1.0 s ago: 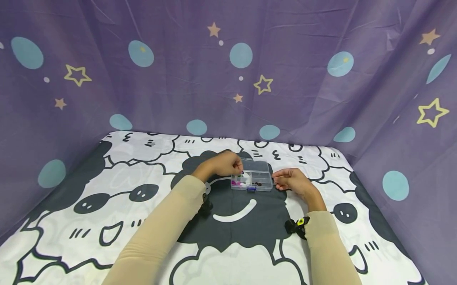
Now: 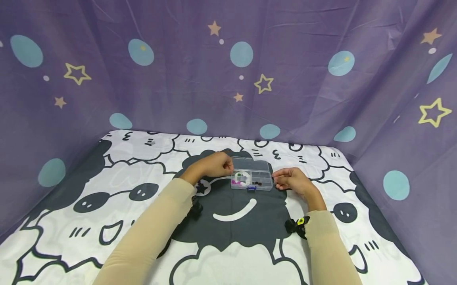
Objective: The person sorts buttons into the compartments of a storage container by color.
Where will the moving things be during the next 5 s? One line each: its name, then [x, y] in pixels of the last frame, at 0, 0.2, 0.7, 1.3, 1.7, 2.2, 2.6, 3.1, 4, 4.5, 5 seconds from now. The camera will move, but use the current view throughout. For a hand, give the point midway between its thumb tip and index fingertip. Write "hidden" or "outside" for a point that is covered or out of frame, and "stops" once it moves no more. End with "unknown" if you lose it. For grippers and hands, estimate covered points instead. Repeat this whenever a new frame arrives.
blue button: hidden [198, 182] [198, 182] [198, 182] [199, 181] [199, 181] [198, 180] [201, 175] [214, 174] [220, 174] [228, 172]
left hand: [226, 173] [219, 174] [204, 176] [192, 179] [192, 182] [191, 183] [191, 181] [192, 177] [206, 175] [212, 174] [220, 173]

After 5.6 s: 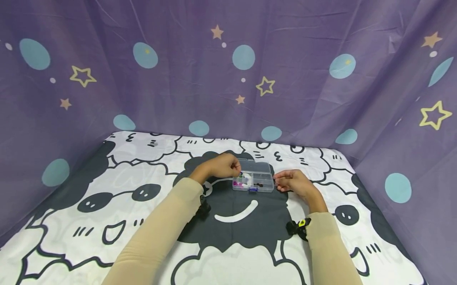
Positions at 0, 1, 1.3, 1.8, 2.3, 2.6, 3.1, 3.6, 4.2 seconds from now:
left hand: [233, 174] [236, 172] [228, 171] [209, 173] [193, 178] [185, 182] [181, 187] [180, 190] [178, 189]

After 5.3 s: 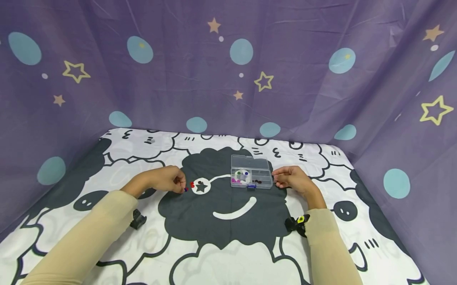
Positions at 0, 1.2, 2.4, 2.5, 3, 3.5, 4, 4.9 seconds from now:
blue button: [184, 190] [189, 182] [207, 175] [209, 174] [224, 173] [236, 172] [243, 172] hidden
left hand: [176, 191] [181, 184] [199, 176] [201, 175] [216, 174] [227, 174] [236, 173] [227, 172]

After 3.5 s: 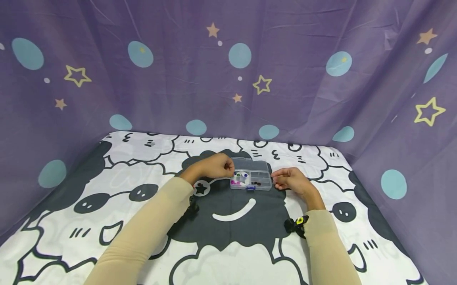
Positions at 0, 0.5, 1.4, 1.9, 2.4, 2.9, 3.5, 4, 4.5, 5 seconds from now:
left hand: [227, 175] [235, 174] [227, 174] [211, 174] [200, 174] [193, 179] [193, 185] stops

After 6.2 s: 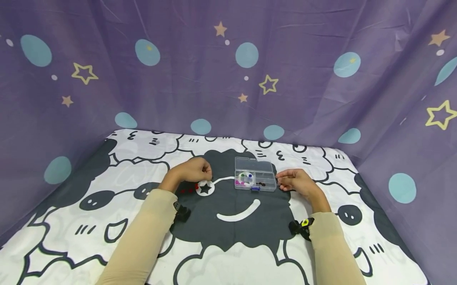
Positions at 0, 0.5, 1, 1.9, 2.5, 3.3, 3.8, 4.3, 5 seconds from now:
brown button: [211, 178] [224, 174] [238, 174] [254, 180] [258, 182] stops
left hand: [204, 178] [217, 173] [230, 173] [248, 179] [251, 180] [230, 176] [210, 177] [191, 181] [191, 185]

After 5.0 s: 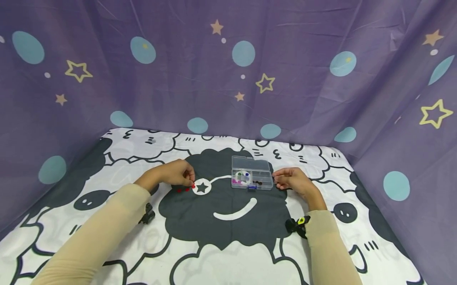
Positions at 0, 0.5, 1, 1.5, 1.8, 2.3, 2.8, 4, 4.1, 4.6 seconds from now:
red button: [193, 184] [192, 184] [191, 183] [197, 177] [202, 175] [214, 171] [228, 168] [256, 170] [256, 171] [256, 178]
left hand: [187, 184] [185, 185] [183, 184] [189, 178] [196, 175] [207, 171] [220, 168] [248, 171] stops

